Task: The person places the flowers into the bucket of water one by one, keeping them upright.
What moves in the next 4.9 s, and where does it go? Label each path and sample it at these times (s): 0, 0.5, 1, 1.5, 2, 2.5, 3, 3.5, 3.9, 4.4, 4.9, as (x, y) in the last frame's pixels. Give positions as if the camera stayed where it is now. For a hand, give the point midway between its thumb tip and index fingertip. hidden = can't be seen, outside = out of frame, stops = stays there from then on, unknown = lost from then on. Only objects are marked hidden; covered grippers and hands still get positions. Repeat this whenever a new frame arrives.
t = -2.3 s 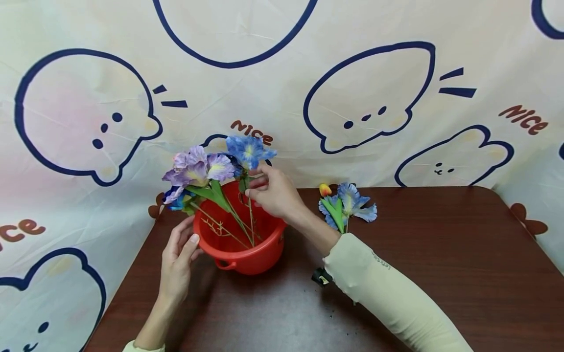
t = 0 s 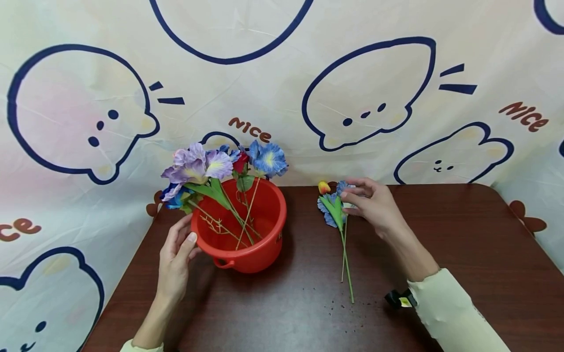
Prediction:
large blue artificial iris: (343, 202) (343, 202) (346, 204) (352, 200) (361, 181) (343, 168) (311, 133) (279, 117) (270, 114) (267, 123) (249, 140)
right hand: (338, 188) (348, 205) (340, 219) (348, 209) (355, 199) (339, 187) (308, 157) (278, 140) (270, 137) (263, 144) (247, 158)

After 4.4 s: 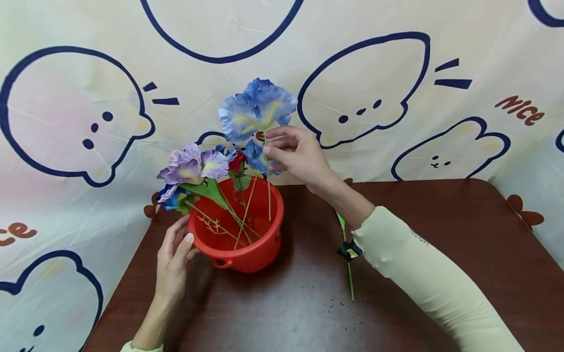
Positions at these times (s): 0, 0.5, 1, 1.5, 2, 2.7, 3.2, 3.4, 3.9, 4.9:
large blue artificial iris: (260, 121) (242, 139) (229, 159) (227, 164) (223, 172) (221, 178) (220, 183) (220, 184) (220, 189) (220, 189)
right hand: (259, 143) (243, 158) (232, 178) (229, 187) (224, 198) (225, 197) (227, 191) (228, 191) (237, 190) (278, 176)

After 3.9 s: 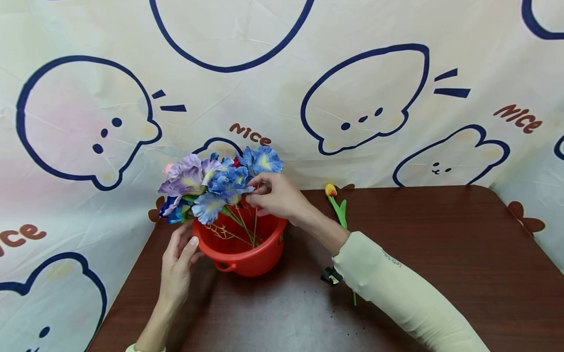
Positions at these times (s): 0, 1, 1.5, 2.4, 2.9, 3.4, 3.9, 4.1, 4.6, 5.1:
yellow-orange artificial tulip: (344, 225) (344, 225) (344, 225) (344, 225) (344, 225) (345, 232) (345, 224) (344, 214) (333, 200) (317, 174)
right hand: (242, 194) (282, 180) (316, 180) (346, 202) (340, 216) (336, 223) (336, 214) (336, 206) (325, 191) (311, 161)

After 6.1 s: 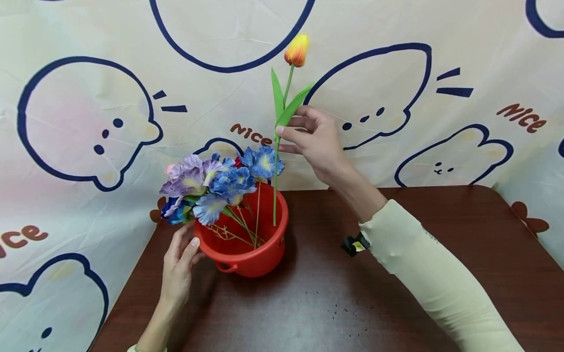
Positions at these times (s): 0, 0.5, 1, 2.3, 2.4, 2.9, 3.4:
yellow-orange artificial tulip: (279, 133) (261, 175) (259, 187) (252, 196) (253, 196) stops
right hand: (274, 121) (254, 162) (251, 180) (246, 192) (248, 189) (273, 183) (335, 203)

